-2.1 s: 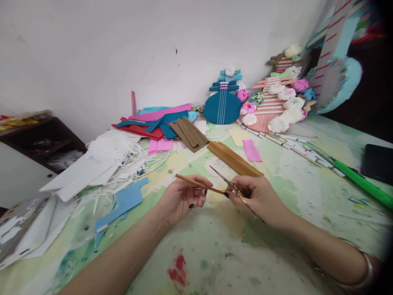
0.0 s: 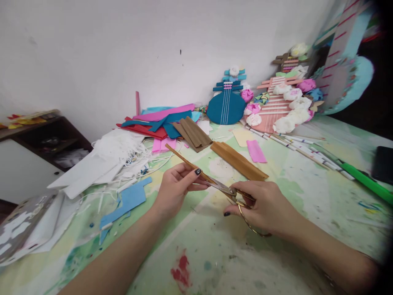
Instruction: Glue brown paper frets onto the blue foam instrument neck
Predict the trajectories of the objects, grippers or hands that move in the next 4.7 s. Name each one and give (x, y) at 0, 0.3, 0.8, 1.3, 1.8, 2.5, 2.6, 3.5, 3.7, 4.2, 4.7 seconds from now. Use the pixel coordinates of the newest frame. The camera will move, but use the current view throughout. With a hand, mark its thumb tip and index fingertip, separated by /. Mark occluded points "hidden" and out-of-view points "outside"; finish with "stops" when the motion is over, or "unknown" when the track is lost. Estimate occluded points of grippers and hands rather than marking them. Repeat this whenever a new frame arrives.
thin brown paper strip: (200, 172) (200, 172) (200, 172) (202, 174) (202, 175) (203, 177) (204, 176) (197, 173) (197, 175) (179, 162) (179, 162)
left hand: (202, 170)/(202, 170) (202, 170)/(201, 170) (202, 170)/(200, 170) (207, 175)/(206, 175) (207, 176)/(206, 174) (210, 178)/(209, 178) (210, 179)/(209, 178) (215, 181)/(213, 181) (217, 183)/(217, 185) (198, 168)/(196, 167) (200, 169)/(196, 168)
right hand: (224, 209)/(232, 199) (223, 208)/(239, 205) (223, 208)/(242, 207) (223, 207)/(238, 204) (223, 209)/(242, 208) (222, 212)/(242, 208) (222, 212)/(243, 209) (230, 199)/(235, 207) (228, 202)/(231, 207) (226, 204)/(239, 198) (227, 200)/(239, 196)

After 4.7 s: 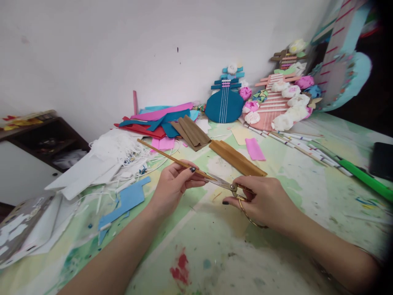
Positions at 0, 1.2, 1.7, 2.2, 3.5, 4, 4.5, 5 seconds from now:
left hand: (198, 168)/(194, 167) (198, 167)/(196, 167) (199, 168)/(196, 169) (197, 168)/(194, 168) (203, 172)/(203, 171) (203, 173)/(203, 170) (204, 173)/(203, 170) (205, 174)/(206, 173)
right hand: (225, 198)/(237, 194) (226, 197)/(236, 189) (228, 194)/(236, 185) (226, 197)/(236, 189) (225, 203)/(235, 192) stops

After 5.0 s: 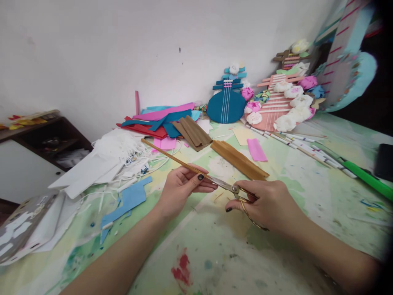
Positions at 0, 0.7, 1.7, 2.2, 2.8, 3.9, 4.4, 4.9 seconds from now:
thin brown paper strip: (181, 162) (184, 165) (190, 168) (191, 170) (192, 170) (193, 171) stops
left hand: (207, 175)/(207, 173) (210, 177)/(210, 175) (212, 177)/(211, 177) (214, 180)/(215, 178) (213, 179)/(214, 176) (216, 181)/(218, 178) (217, 184)/(219, 180) (219, 186)/(221, 183)
right hand: (227, 204)/(237, 195) (226, 202)/(240, 200) (225, 206)/(240, 202) (224, 210)/(239, 204) (223, 207)/(243, 205) (223, 207)/(238, 203) (222, 212)/(240, 205) (221, 213)/(241, 205)

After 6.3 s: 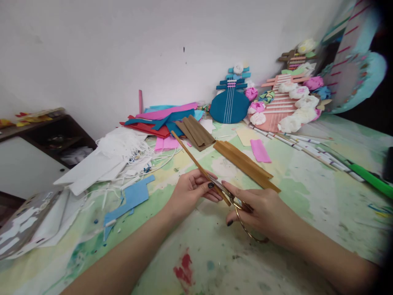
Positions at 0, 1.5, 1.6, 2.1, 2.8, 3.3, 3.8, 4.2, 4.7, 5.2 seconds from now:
thin brown paper strip: (201, 169) (210, 177) (215, 180) (235, 214) (225, 220) (210, 214) (214, 207) (208, 172) (199, 153) (189, 160)
gold-handled scissors: (233, 200) (242, 182) (249, 179) (260, 165) (265, 168) (260, 171) (266, 171) (259, 169) (246, 189) (243, 187)
left hand: (219, 181)/(217, 180) (218, 196)/(223, 188) (216, 200)/(225, 194) (227, 240)/(242, 235) (241, 213)/(235, 216) (229, 203)/(235, 204) (229, 199)/(235, 204) (204, 176)/(214, 167) (207, 184)/(219, 166) (201, 168)/(189, 165)
right hand: (228, 212)/(221, 184) (234, 190)/(234, 181) (239, 182)/(240, 175) (248, 176)/(244, 167) (253, 173)/(246, 165) (249, 184)/(242, 171) (255, 187)/(248, 171) (259, 174)/(243, 175) (232, 201)/(230, 188) (231, 197)/(234, 190)

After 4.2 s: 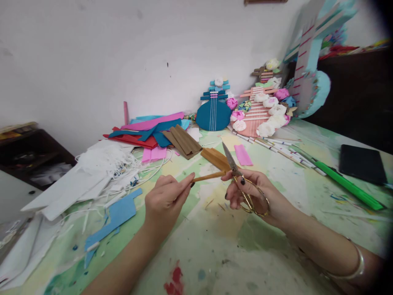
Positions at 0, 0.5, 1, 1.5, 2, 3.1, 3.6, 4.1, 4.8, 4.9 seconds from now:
thin brown paper strip: (193, 180) (184, 163) (175, 171) (166, 167) (165, 167) (166, 168) (167, 169) (168, 170) (173, 173) (173, 173)
gold-handled scissors: (237, 174) (228, 193) (224, 191) (223, 195) stops
left hand: (190, 185)/(198, 175) (193, 192)/(202, 174) (187, 177)/(175, 175) (182, 174)/(174, 167) (184, 175)/(176, 168) (188, 177)/(180, 171) stops
right hand: (236, 179)/(225, 180) (216, 206)/(215, 193) (216, 202)/(220, 195) (215, 209)/(228, 200) (215, 209)/(226, 198) (214, 212)/(227, 202) (214, 214)/(226, 202) (214, 212)/(227, 202) (216, 215)/(228, 203) (215, 215)/(229, 205)

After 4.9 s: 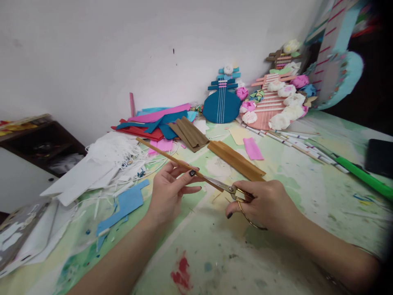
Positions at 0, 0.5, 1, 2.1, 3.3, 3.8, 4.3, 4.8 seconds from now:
thin brown paper strip: (180, 165) (179, 163) (183, 162) (181, 160) (163, 151) (159, 156) (155, 157) (152, 158)
gold-handled scissors: (234, 192) (233, 191) (242, 174) (272, 159) stops
folded golden-brown crepe paper sheet: (235, 161) (235, 161) (235, 161) (204, 173) (153, 159) (116, 169) stops
dark blue foam instrument with white strings: (221, 105) (221, 105) (221, 105) (221, 105) (217, 98) (204, 162) (190, 182) (179, 178)
left hand: (197, 172)/(189, 164) (196, 171)/(189, 164) (194, 168)/(190, 165) (186, 166)/(188, 161) (155, 163)/(158, 164) (167, 154)/(168, 163) (163, 167)/(162, 160) (157, 174)/(156, 166)
right hand: (223, 209)/(238, 200) (224, 202)/(236, 195) (237, 180)/(244, 177) (227, 173)/(222, 164) (228, 98)/(228, 102) (205, 187)/(214, 186) (246, 171)/(245, 179) (277, 156)/(280, 155)

